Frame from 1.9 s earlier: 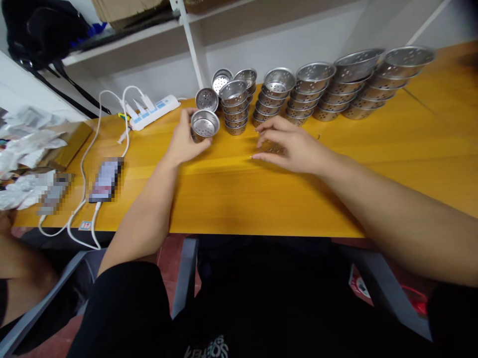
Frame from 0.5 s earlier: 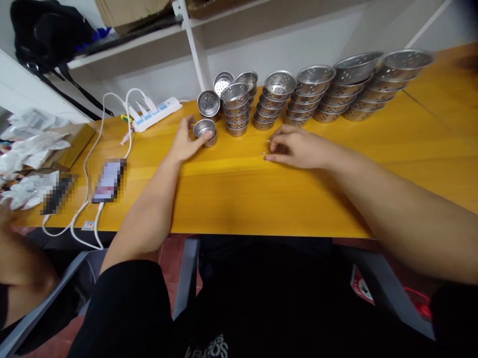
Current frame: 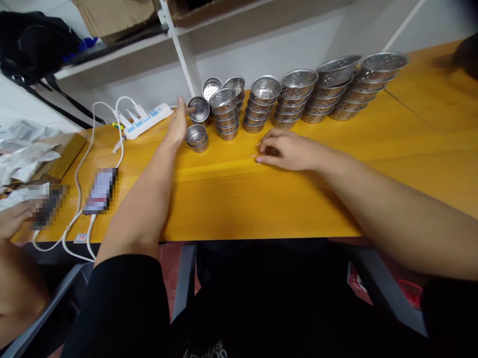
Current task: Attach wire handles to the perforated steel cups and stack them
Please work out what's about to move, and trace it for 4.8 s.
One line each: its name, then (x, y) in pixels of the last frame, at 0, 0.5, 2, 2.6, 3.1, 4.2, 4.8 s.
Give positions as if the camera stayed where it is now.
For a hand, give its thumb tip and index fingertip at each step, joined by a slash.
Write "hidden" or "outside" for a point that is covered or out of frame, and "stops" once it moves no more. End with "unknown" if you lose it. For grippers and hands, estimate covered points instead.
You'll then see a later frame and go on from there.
perforated steel cup: (198, 108) (197, 110) (235, 152) (234, 146) (231, 149) (234, 146) (209, 135)
left hand: (175, 91)/(195, 111) (194, 92)/(193, 112) (242, 170)/(236, 158) (242, 162)/(232, 129) (241, 162)/(232, 134) (236, 161)/(237, 132) unknown
right hand: (254, 161)/(260, 157) (254, 162)/(257, 156) (244, 163)/(238, 157) (245, 159)/(239, 153) (241, 167)/(228, 142) (240, 158)/(249, 156) (252, 154)/(259, 149)

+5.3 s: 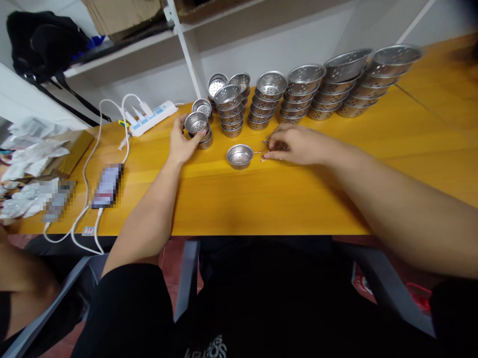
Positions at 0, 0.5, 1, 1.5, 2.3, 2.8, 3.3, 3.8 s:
perforated steel cup: (240, 156) (240, 156) (240, 156) (240, 152) (240, 151) (243, 149) (224, 130) (193, 117)
left hand: (206, 134)/(189, 115) (210, 135)/(193, 117) (206, 130)/(189, 104) (241, 168)/(242, 143) (242, 167)/(248, 138) (247, 164)/(248, 135) (235, 149)/(220, 112) (201, 130)/(183, 107)
right hand: (262, 157)/(269, 153) (260, 158)/(268, 154) (257, 155)/(256, 147) (253, 156)/(242, 154) (246, 166)/(243, 169) (243, 160)/(249, 155) (249, 158)/(253, 150) (256, 156)/(266, 151)

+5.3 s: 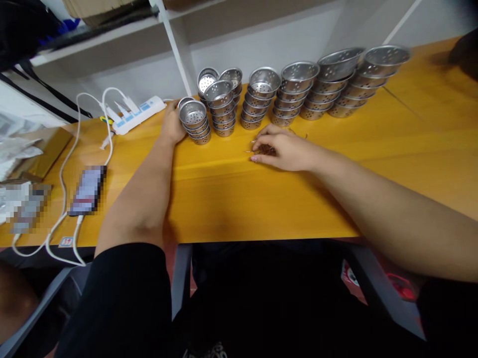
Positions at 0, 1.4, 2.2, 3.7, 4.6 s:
perforated steel cup: (184, 104) (235, 140) (232, 144) (190, 107) (189, 110)
left hand: (199, 118)/(190, 112) (248, 157)/(238, 123) (244, 161)/(239, 125) (205, 122)/(184, 91) (208, 139)/(184, 104)
right hand: (250, 159)/(253, 154) (243, 157)/(229, 148) (238, 158)/(247, 150) (248, 156)/(259, 151) (262, 126)/(263, 129)

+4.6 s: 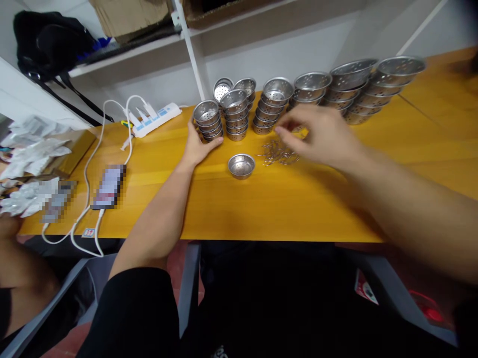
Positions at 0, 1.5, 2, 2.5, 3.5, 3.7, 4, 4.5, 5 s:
perforated steel cup: (244, 87) (251, 82) (256, 105) (264, 143) (241, 140) (241, 144) (241, 143) (233, 135) (232, 137)
perforated steel cup: hidden hidden hidden (252, 151) (229, 149) (227, 148) (225, 147) (220, 144) (237, 157)
perforated steel cup: hidden hidden hidden hidden hidden hidden hidden (217, 150) (251, 172)
left hand: (220, 142)/(199, 109) (221, 143)/(209, 124) (215, 135)/(192, 107) (273, 169)/(268, 123) (240, 157)/(246, 124) (238, 158)/(250, 128) (241, 156)/(249, 128) (240, 154)/(231, 124) (236, 144)/(233, 132)
right hand: (275, 131)/(276, 134) (252, 87)/(250, 89) unknown

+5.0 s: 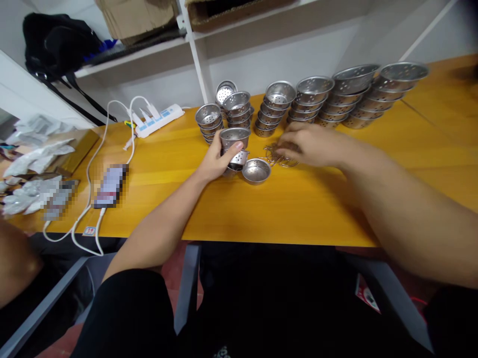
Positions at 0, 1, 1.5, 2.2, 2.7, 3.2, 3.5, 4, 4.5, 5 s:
perforated steel cup: (256, 171) (282, 174) stops
perforated steel cup: (235, 139) (239, 143) (232, 149) (233, 159) (233, 159) (233, 159) (233, 159) (233, 159) (238, 161) (238, 159)
perforated steel cup: (238, 159) (238, 159) (244, 167) (251, 149) (244, 151) (241, 154) (242, 152) (236, 143) (237, 149) (237, 147)
perforated steel cup: (235, 168) (235, 168) (235, 168) (235, 168) (235, 168) (235, 168) (235, 168) (235, 168) (235, 168) (250, 170)
left hand: (238, 146)/(235, 134) (246, 154)/(240, 136) (235, 161)/(230, 139) (255, 180)/(252, 140) (250, 174)/(251, 138) (254, 178)/(252, 137) (252, 179)/(251, 140) (244, 157)/(234, 125) (241, 163)/(236, 136) (239, 163)/(236, 133)
right hand: (272, 152)/(274, 152) (273, 163)/(264, 164) (254, 181)/(249, 179) (250, 169)/(247, 170) (253, 171)/(251, 166) (250, 167)/(253, 160) (249, 167)/(257, 161) (264, 148)/(268, 144) (272, 150)/(274, 151) (259, 178)/(256, 175)

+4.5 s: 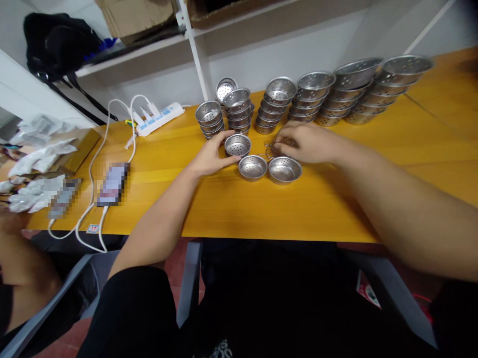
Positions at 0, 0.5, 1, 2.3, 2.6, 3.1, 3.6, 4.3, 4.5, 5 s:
perforated steel cup: (285, 170) (285, 170) (285, 170) (285, 170) (285, 170) (285, 170) (285, 170) (282, 170) (270, 167) (254, 147)
perforated steel cup: (252, 167) (249, 168) (252, 142) (242, 153) (234, 131) (237, 139) (240, 138) (244, 141) (244, 141) hidden
left hand: (241, 160)/(237, 133) (240, 160)/(237, 130) (251, 179)/(249, 128) (247, 175)/(251, 141) (237, 153)/(227, 115) (243, 153)/(233, 124) (247, 152)/(239, 125) (248, 160)/(247, 119) (258, 182)/(261, 133) (255, 172)/(255, 128)
right hand: (273, 148)/(275, 149) (260, 175)/(257, 173) (252, 165)/(251, 166) (254, 168)/(256, 163) (259, 157)/(262, 150) (265, 154)/(270, 151) (254, 159)/(239, 143) (276, 161)/(271, 159) (269, 159)/(271, 158) (261, 156)/(247, 150)

